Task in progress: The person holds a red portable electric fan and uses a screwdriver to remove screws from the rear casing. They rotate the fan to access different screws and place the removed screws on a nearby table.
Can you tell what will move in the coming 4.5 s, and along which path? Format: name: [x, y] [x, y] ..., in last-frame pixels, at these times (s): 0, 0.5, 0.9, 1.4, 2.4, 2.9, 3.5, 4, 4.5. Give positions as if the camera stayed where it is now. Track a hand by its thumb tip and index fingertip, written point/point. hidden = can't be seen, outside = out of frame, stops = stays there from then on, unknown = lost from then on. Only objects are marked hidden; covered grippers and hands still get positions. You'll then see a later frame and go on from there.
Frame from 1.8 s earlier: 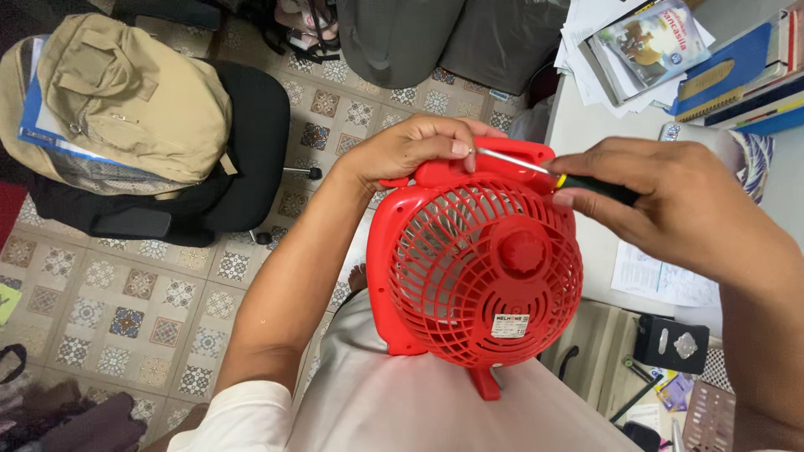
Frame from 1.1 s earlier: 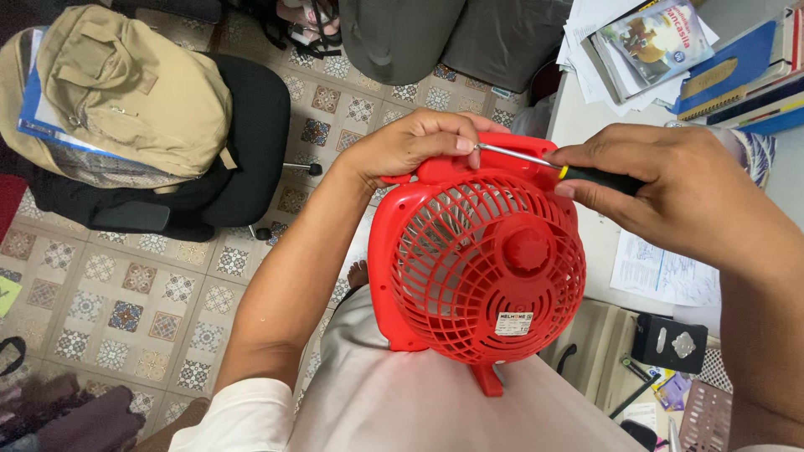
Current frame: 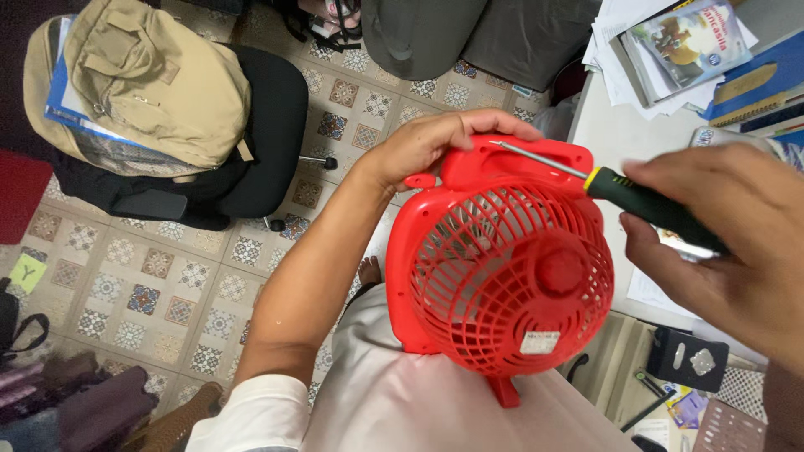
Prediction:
red portable fan: [500, 257] [513, 265] [494, 263] [486, 264] [484, 263] [481, 259] [476, 262] [481, 254] [480, 253]
green and yellow screwdriver: [622, 195] [624, 240] [532, 243] [514, 231] [493, 224] [503, 208] [474, 192] [437, 200] [427, 188]
small silver screw: [495, 142] [493, 171] [429, 194] [420, 191] [407, 190] [417, 181] [397, 188] [370, 195] [362, 197]
left hand: [468, 143]/[531, 138] [478, 171]/[536, 150] [485, 157]/[512, 163] [478, 156]/[514, 158] [484, 151]/[515, 155] [484, 147]/[511, 150] [478, 144]/[503, 150] [477, 135]/[503, 138] [474, 137]/[499, 139]
right hand: [629, 225]/[635, 170] [639, 287]/[659, 243] [559, 281]/[554, 243] [537, 262]/[524, 226] [514, 252]/[503, 215] [518, 244]/[533, 202] [506, 223]/[487, 168] [476, 214]/[429, 163] [463, 196]/[423, 127]

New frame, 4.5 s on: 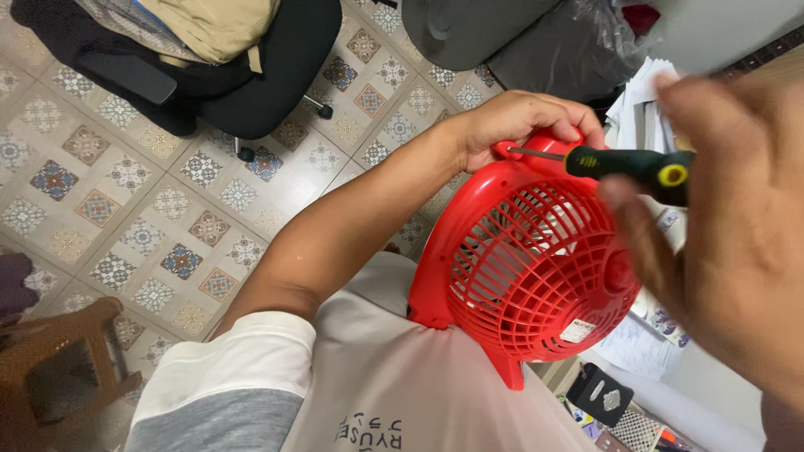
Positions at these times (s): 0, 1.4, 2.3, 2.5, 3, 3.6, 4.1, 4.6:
red portable fan: [525, 251] [528, 251] [525, 246] [526, 245] [528, 246] [527, 247] [486, 245] [510, 220]
green and yellow screwdriver: [603, 164] [590, 176] [582, 170] [588, 166] [595, 162] [602, 171] [725, 160] [656, 310]
left hand: [571, 138]/[595, 150] [569, 139]/[591, 149] [573, 134]/[599, 143] [570, 134]/[595, 146] [563, 134]/[588, 146] [567, 133]/[591, 147] [552, 113]/[568, 117] [551, 127]/[584, 136]
right hand: [625, 187]/[673, 96] [609, 207]/[622, 131] [601, 222]/[610, 156] [600, 202]/[637, 153] [600, 190]/[673, 164] [608, 203]/[666, 174] [706, 215]/[781, 204] [658, 336]/[659, 325]

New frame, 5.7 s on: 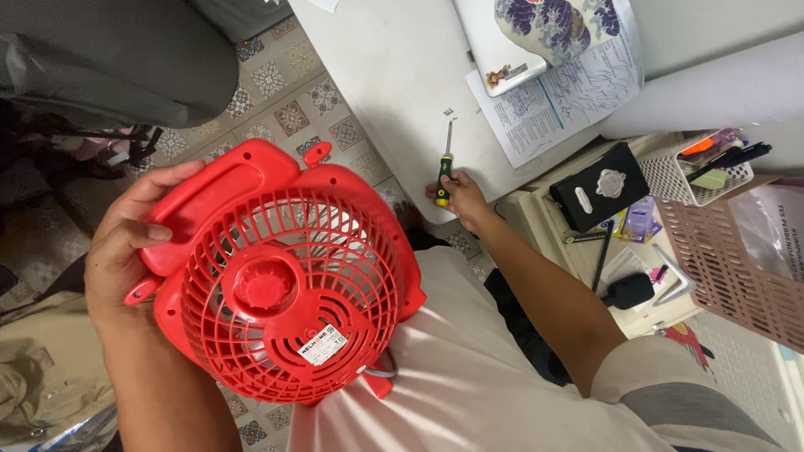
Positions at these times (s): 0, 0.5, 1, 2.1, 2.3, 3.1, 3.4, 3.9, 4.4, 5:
red portable fan: [281, 274] [278, 278] [282, 278] [285, 312] [277, 317] [263, 315] [263, 314] [258, 315] [257, 316] [260, 304]
green and yellow screwdriver: [446, 164] [454, 163] [462, 169] [453, 160] [427, 157] [405, 158] [399, 163] [391, 166] [371, 171] [321, 138]
small silver screw: [454, 117] [464, 119] [469, 124] [315, 189] [296, 191] [280, 193] [269, 194] [259, 193] [169, 241] [183, 226]
left hand: [152, 239]/[193, 166] [152, 244]/[189, 171] [150, 243]/[189, 172] [193, 248]/[239, 189] [183, 253]/[231, 192] [166, 257]/[214, 191] [165, 256]/[213, 191] [160, 259]/[206, 193] [155, 261]/[205, 194] [154, 252]/[194, 187]
right hand: [444, 176]/[440, 180] [452, 173]/[448, 177] [458, 181]/[454, 183] [486, 156]/[469, 153] [460, 149]/[442, 150] [433, 151]/[421, 157] [423, 159]/[408, 164] [413, 173]/[400, 159] [391, 185]/[381, 163] [348, 137]/[354, 82]

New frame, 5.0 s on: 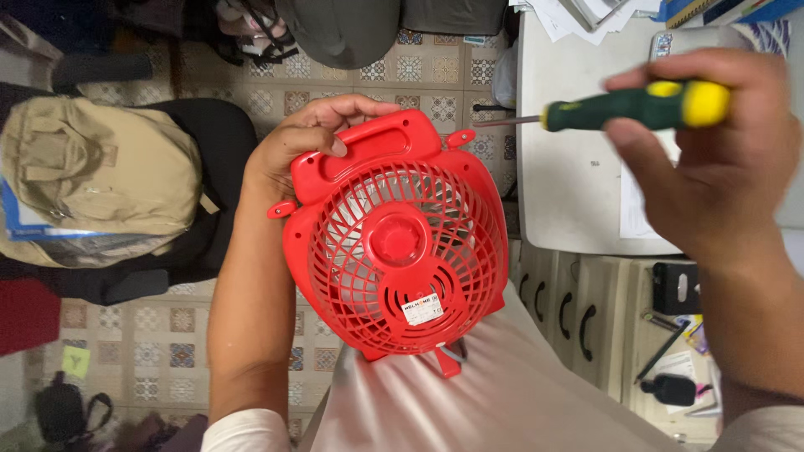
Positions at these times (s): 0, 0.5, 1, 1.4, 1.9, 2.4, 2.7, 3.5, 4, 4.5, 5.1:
red portable fan: [396, 239] [388, 233] [386, 234] [386, 232] [384, 230] stops
green and yellow screwdriver: [584, 114] [531, 94] [520, 107] [490, 145] [491, 112] [486, 125] [488, 131] [486, 127] [491, 140] [489, 130] [485, 126]
small silver screw: [460, 138] [449, 121] [446, 127] hidden hidden hidden hidden hidden hidden hidden hidden
left hand: [338, 152]/[388, 112] [316, 150]/[369, 105] [314, 151]/[367, 106] [316, 151]/[367, 104] [317, 150]/[369, 104] [317, 152]/[370, 105] [316, 156]/[371, 109] [322, 156]/[375, 110] [324, 155]/[373, 110] [326, 156]/[373, 109] [319, 155]/[371, 106]
right hand: [613, 123]/[670, 77] [540, 101]/[575, 50] [528, 124]/[554, 69] [507, 181]/[476, 137] [501, 137]/[488, 51] [504, 151]/[478, 71] [492, 159]/[505, 101] [498, 155]/[517, 113] [507, 169]/[514, 128] [502, 156]/[509, 96] [505, 160]/[505, 96]

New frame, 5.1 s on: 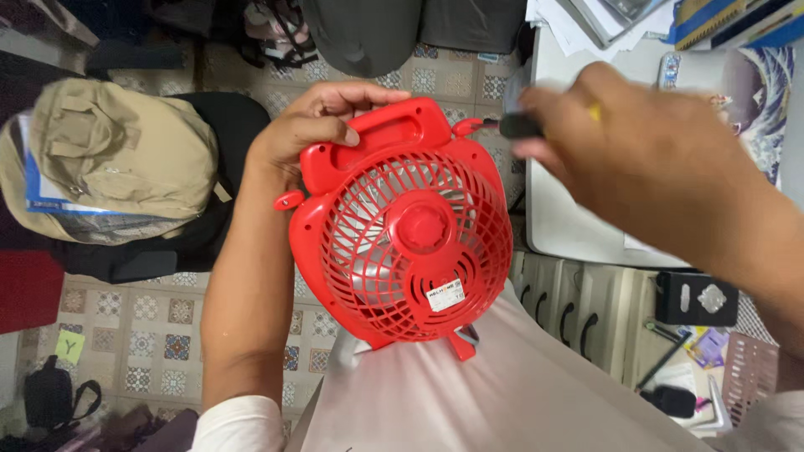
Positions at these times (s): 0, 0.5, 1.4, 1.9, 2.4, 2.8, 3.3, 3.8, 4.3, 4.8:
red portable fan: [400, 226] [399, 225] [399, 224] [401, 228] [398, 223] [399, 208] [416, 201] [417, 199] [424, 197] [451, 196]
green and yellow screwdriver: [520, 126] [526, 125] [512, 129] [523, 126] [551, 115] [765, 114] [668, 188] [668, 178] [664, 179] [707, 171]
small silver screw: hidden hidden hidden hidden hidden hidden [618, 161] [618, 161] [615, 162] [640, 128]
left hand: [349, 143]/[402, 100] [347, 141]/[399, 97] [350, 144]/[398, 102] [348, 148]/[397, 106] [351, 140]/[397, 100] [349, 118]/[398, 84] [379, 103]/[425, 78] [378, 102]/[420, 78] [385, 101]/[426, 75] [417, 92]/[466, 70]
right hand: [536, 160]/[543, 98] [535, 152]/[539, 108] [535, 165]/[530, 132] [519, 149]/[546, 113] [538, 128]/[581, 102] [746, 151]/[758, 144] [664, 200]/[680, 189] [667, 188]/[680, 178] [664, 191]/[678, 180] [705, 190]/[723, 177]

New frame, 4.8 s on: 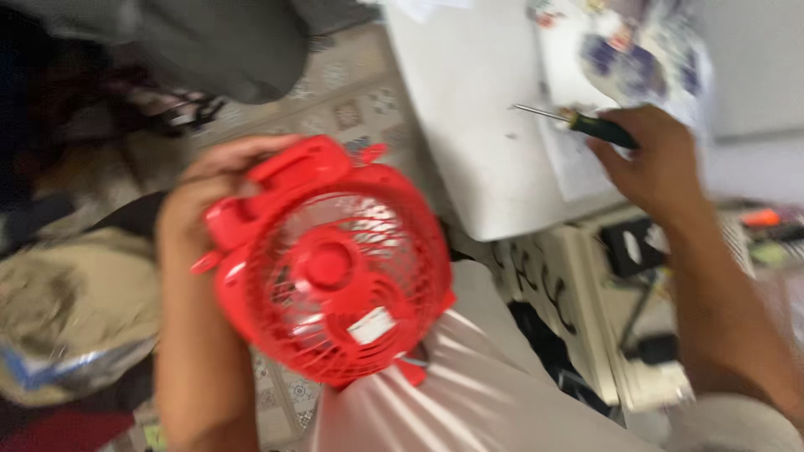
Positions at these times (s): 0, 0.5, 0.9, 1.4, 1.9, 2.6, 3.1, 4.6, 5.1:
red portable fan: [329, 264] [334, 296] [314, 306] [312, 312] [312, 311] [316, 308] [319, 307] [295, 358] [291, 362]
green and yellow screwdriver: [588, 124] [439, 163] [349, 189] [342, 191] [334, 191] [321, 185] [319, 177] [348, 300] [328, 296]
small silver screw: [511, 107] [326, 161] [271, 185] [263, 195] [262, 200] [265, 202] [269, 199] [224, 279] [222, 281]
left hand: [245, 193]/[295, 144] [270, 186]/[304, 188] [248, 200]/[283, 208] [245, 212]/[277, 217] [248, 218]/[276, 220] [256, 216]/[278, 224] [260, 215]/[280, 218] [217, 315]/[248, 247] [217, 315]/[256, 247]
right hand: [594, 143]/[605, 124] [462, 184]/[464, 147] [367, 199]/[350, 171] [364, 199]/[342, 172] [359, 200]/[334, 172] [359, 185]/[313, 172] [366, 187]/[315, 157] [395, 331]/[377, 315] [376, 339]/[359, 317]

